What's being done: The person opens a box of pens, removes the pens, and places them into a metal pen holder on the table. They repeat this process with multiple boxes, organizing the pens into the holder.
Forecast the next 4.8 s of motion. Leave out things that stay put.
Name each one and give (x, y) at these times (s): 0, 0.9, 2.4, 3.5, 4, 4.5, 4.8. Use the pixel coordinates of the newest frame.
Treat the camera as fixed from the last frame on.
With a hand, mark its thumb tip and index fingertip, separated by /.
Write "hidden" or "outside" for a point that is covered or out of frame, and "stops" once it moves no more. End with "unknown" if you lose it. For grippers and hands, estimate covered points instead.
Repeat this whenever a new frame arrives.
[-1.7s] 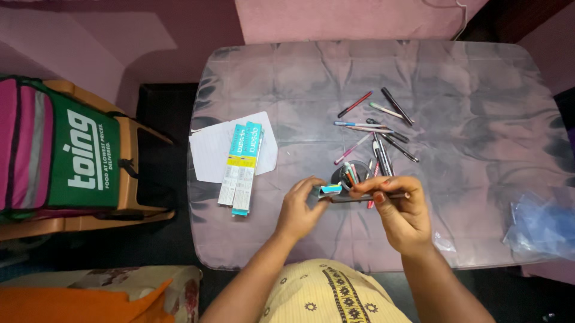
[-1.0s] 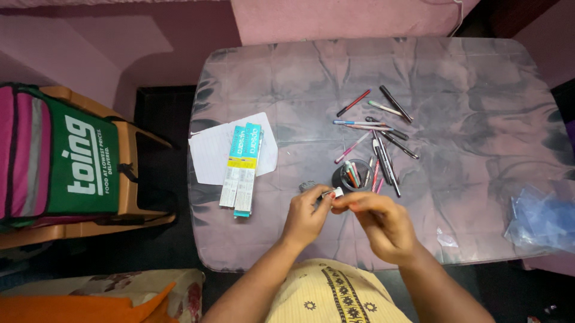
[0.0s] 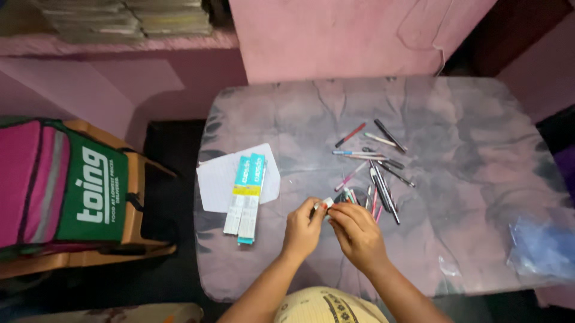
teal Apsara pencil box: (322, 206) (321, 208) (325, 212) (295, 211) (236, 187) (251, 188) (253, 190)
left hand: (324, 204)/(324, 206) (313, 208)/(317, 201) (315, 235)/(306, 210) (242, 248)/(252, 225) (235, 219)/(240, 205) (272, 210)/(247, 184) (272, 212)/(249, 180)
right hand: (332, 222)/(333, 212) (325, 215)/(328, 200) (348, 203)/(350, 193) (330, 188)/(334, 181) (306, 238)/(311, 203) (304, 243)/(307, 200) (304, 247)/(306, 201)

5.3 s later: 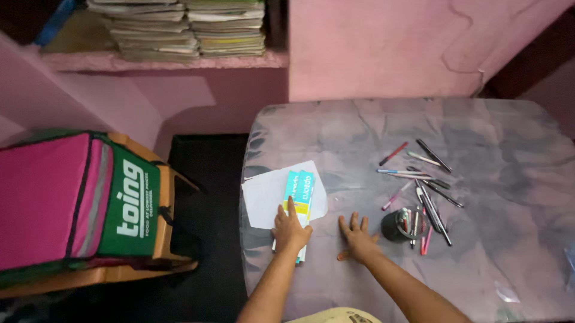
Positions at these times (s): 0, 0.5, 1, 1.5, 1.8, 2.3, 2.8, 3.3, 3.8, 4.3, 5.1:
teal Apsara pencil box: (289, 208) (266, 205) (266, 205) (266, 205) (266, 205) (275, 201) (278, 197) (276, 196) (274, 195) stops
dark striped pencil: hidden hidden hidden (430, 209) (435, 206) (437, 202) (402, 216) (375, 232) (368, 237) stops
left hand: (310, 229)/(287, 196) (353, 231)/(333, 199) (422, 225)/(409, 195) (424, 233)/(409, 205) (411, 228)/(397, 204) (325, 237)/(304, 218) (284, 234)/(270, 224) (285, 218)/(271, 211) (286, 216)/(277, 203) (269, 217)/(261, 201) (292, 218)/(277, 209)
right hand: (341, 263)/(340, 216) (358, 249)/(354, 230) (441, 228)/(440, 220) (438, 221)/(438, 212) (441, 233)/(440, 224) (444, 227)/(439, 213) (404, 247)/(398, 233) (375, 261)/(370, 247) (370, 265)/(364, 251) (367, 264)/(361, 251) (368, 261)/(363, 248)

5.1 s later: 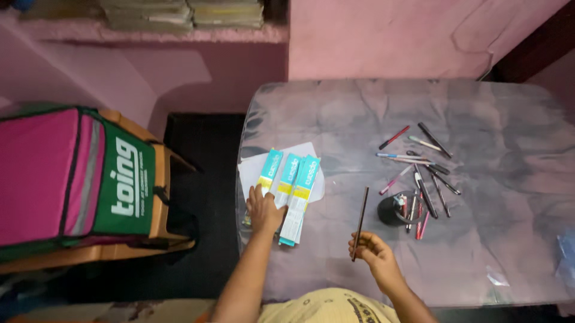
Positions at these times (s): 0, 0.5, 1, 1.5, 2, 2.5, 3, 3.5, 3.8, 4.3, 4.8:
teal Apsara pencil box: (286, 186) (269, 183) (309, 175) (362, 190) (394, 194) (371, 186) (369, 183) (390, 182) (401, 181) (422, 184) (422, 177)
dark striped pencil: (360, 224) (365, 223) (394, 199) (419, 199) (427, 285) (426, 199) (444, 218) (433, 224) hidden hidden hidden
left hand: (285, 206)/(271, 197) (272, 200)/(262, 192) (320, 190)/(304, 166) (380, 198)/(355, 175) (351, 181)/(379, 189) (339, 174)/(369, 178) (339, 172)/(365, 174) (363, 183)/(398, 190) (379, 191)/(387, 183) (399, 199)/(404, 187) (388, 196)/(415, 200)
right hand: (360, 249)/(355, 237) (364, 249)/(360, 234) (384, 225)/(379, 216) (409, 218)/(413, 202) (417, 240)/(422, 238) (439, 224)/(439, 191) (487, 245)/(485, 233) (445, 244)/(447, 234) (430, 234)/(436, 224) (446, 252)/(450, 221) (417, 245)/(428, 222)

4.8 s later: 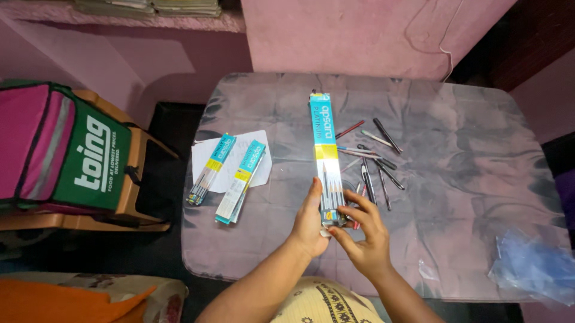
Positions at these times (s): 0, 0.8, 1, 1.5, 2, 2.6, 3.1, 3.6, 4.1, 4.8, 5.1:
teal Apsara pencil box: (327, 160) (324, 162) (326, 161) (318, 161) (316, 160) (313, 158) (292, 150) (306, 186) (289, 192) (283, 191) (280, 187)
orange sharpener: (315, 113) (315, 113) (315, 113) (315, 113) (315, 113) (315, 113) (315, 113) (315, 113) (315, 113) (318, 114) (320, 130)
left hand: (312, 180)/(341, 187) (311, 183)/(334, 190) (313, 184)/(336, 190) (307, 181)/(331, 185) (306, 179)/(335, 187) (306, 186)/(326, 185) (307, 195)/(301, 171) (292, 216)/(292, 190) (292, 205)/(282, 178) (286, 203)/(280, 179) (283, 199)/(275, 177)
right hand: (332, 229)/(342, 207) (331, 232)/(340, 211) (330, 231)/(339, 211) (339, 231)/(337, 228) (342, 226)/(340, 226) (336, 225)/(343, 223) (323, 219)/(330, 196) (306, 184)/(322, 148) (291, 197)/(290, 175) (312, 130)/(318, 111) (307, 141)/(306, 138)

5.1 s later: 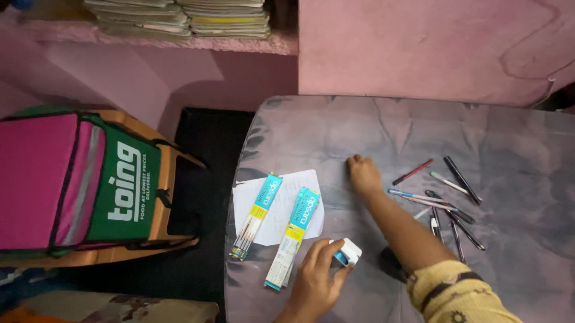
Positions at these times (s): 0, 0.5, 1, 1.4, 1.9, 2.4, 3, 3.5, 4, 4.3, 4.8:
teal Apsara pencil box: (345, 254) (358, 272) (361, 279) (364, 288) (365, 290) (365, 292) (371, 291) (307, 256) (295, 261) (342, 268) (353, 265)
orange sharpener: (376, 164) (391, 214) (413, 288) hidden hidden hidden (322, 250) (322, 250) (335, 253) (386, 278) (385, 287)
blue sharpener: (360, 164) (367, 181) (420, 277) hidden hidden hidden hidden hidden hidden (388, 282) hidden
left hand: (348, 269)/(339, 242) (353, 285)/(355, 260) (357, 293)/(361, 266) (360, 303)/(370, 280) (359, 304)/(370, 282) (359, 305)/(372, 286) (367, 302)/(378, 280) (313, 265)/(298, 234) (304, 273)/(288, 243) (339, 282)/(344, 256) (359, 290)/(374, 272)
right hand: (352, 168)/(351, 164) (369, 183)/(365, 175) (434, 270)/(415, 260) (367, 322)/(366, 291) outside/(367, 298) outside/(380, 316) (409, 317)/(392, 302) (352, 261)/(345, 239) (338, 251)/(334, 241) (399, 253)/(387, 251) (373, 297)/(374, 291)

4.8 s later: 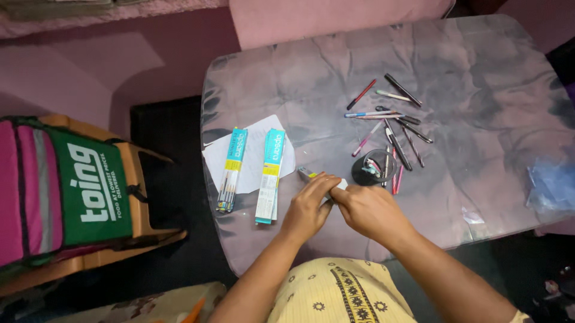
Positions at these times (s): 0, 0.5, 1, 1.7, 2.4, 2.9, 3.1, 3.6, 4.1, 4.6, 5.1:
orange sharpener: (347, 186) (346, 190) (344, 194) hidden hidden hidden hidden hidden (364, 208) (380, 214) (388, 190)
left hand: (329, 201)/(337, 179) (331, 207)/(337, 184) (320, 203)/(322, 177) (314, 199)/(308, 173) (337, 200)/(340, 176) (336, 196)/(342, 172) (336, 193)/(340, 171) (338, 198)/(342, 173) (343, 198)/(341, 173) (341, 197)/(335, 172) (347, 187)/(336, 168)
right hand: (341, 201)/(341, 197) (339, 205)/(341, 201) (324, 190)/(334, 183) (348, 210)/(338, 203) (343, 216)/(342, 194) (342, 205)/(339, 190) (341, 201)/(341, 181) (345, 202)/(341, 184) (347, 205)/(347, 188) (354, 209)/(351, 186) (353, 187)/(355, 176)

